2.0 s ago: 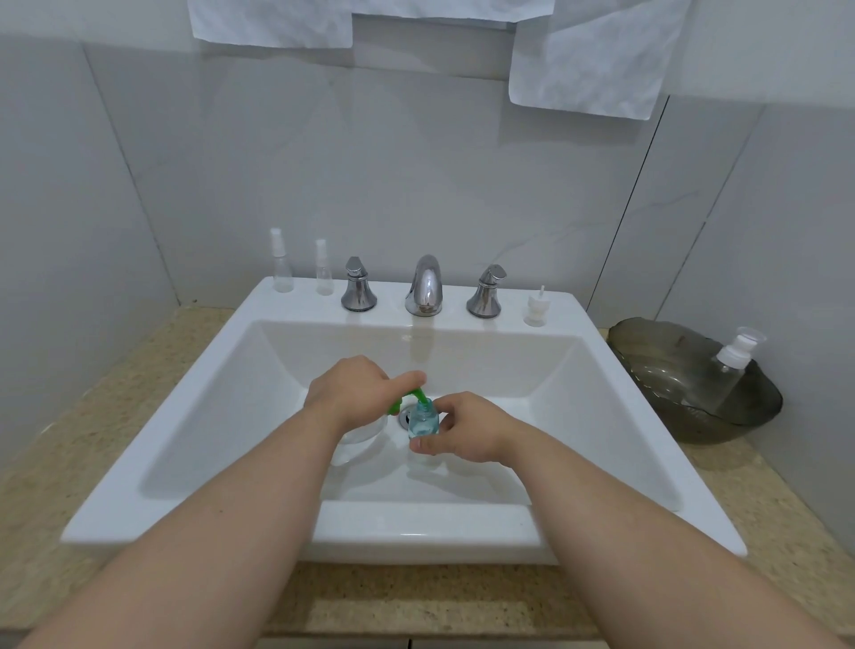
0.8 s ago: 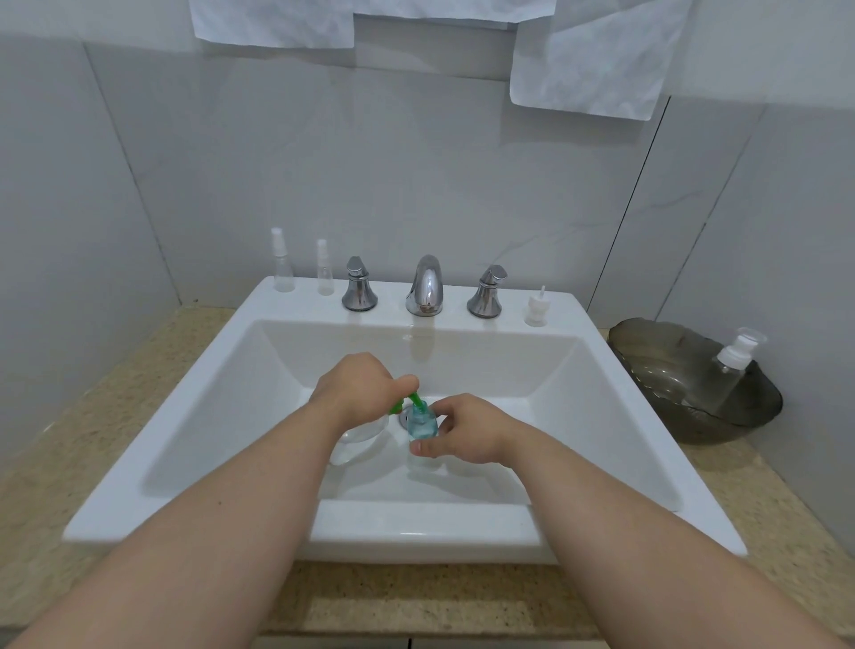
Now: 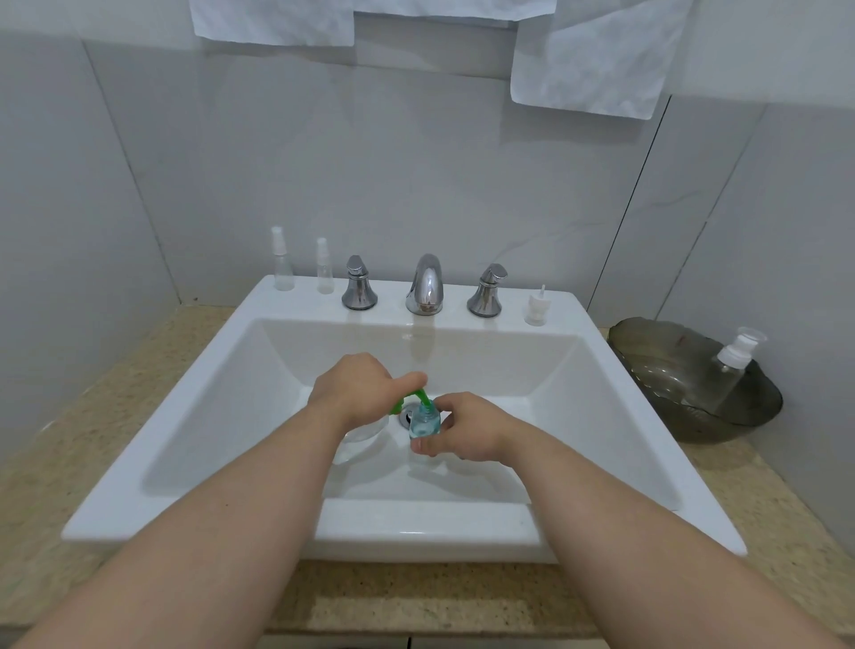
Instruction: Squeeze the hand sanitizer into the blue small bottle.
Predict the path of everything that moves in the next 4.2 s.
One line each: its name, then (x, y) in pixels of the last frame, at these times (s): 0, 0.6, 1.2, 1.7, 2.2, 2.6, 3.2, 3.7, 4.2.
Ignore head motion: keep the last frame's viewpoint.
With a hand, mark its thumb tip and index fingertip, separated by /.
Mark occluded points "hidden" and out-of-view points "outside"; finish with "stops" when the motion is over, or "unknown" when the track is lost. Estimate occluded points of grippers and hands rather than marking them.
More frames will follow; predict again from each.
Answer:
left hand: (417, 373)/(380, 406) (404, 375)/(377, 406) (401, 382)/(372, 398) (414, 369)/(379, 404) (411, 369)/(377, 404) (405, 369)/(377, 403) (403, 372)/(379, 403) stops

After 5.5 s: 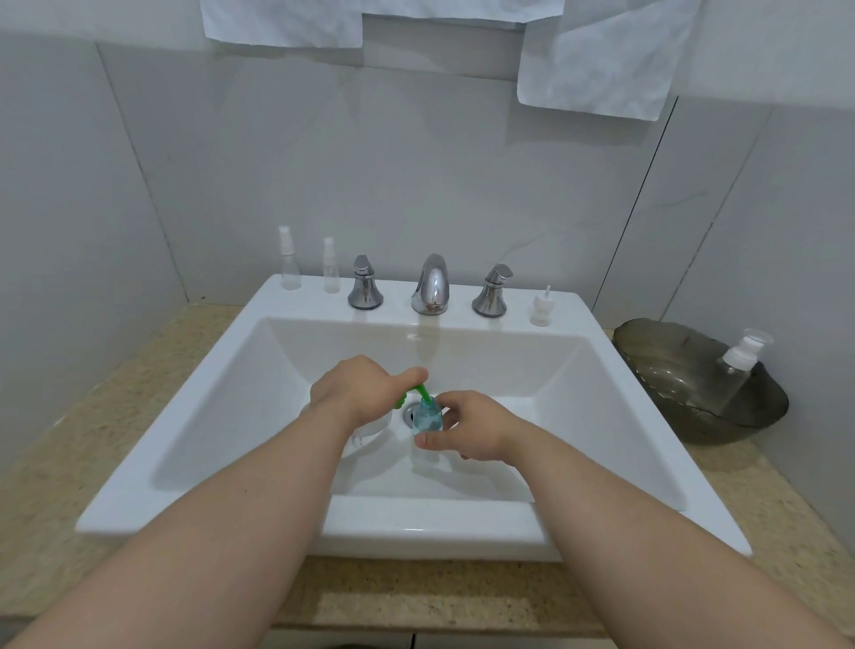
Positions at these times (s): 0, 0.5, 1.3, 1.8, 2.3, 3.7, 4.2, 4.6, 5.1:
right hand: (414, 435)/(421, 417) (412, 438)/(421, 424) (414, 439)/(421, 423) (416, 435)/(424, 418) (414, 440)/(424, 421) (415, 427)/(424, 403) (418, 432)/(427, 403) (408, 422)/(415, 399) (407, 425)/(416, 405)

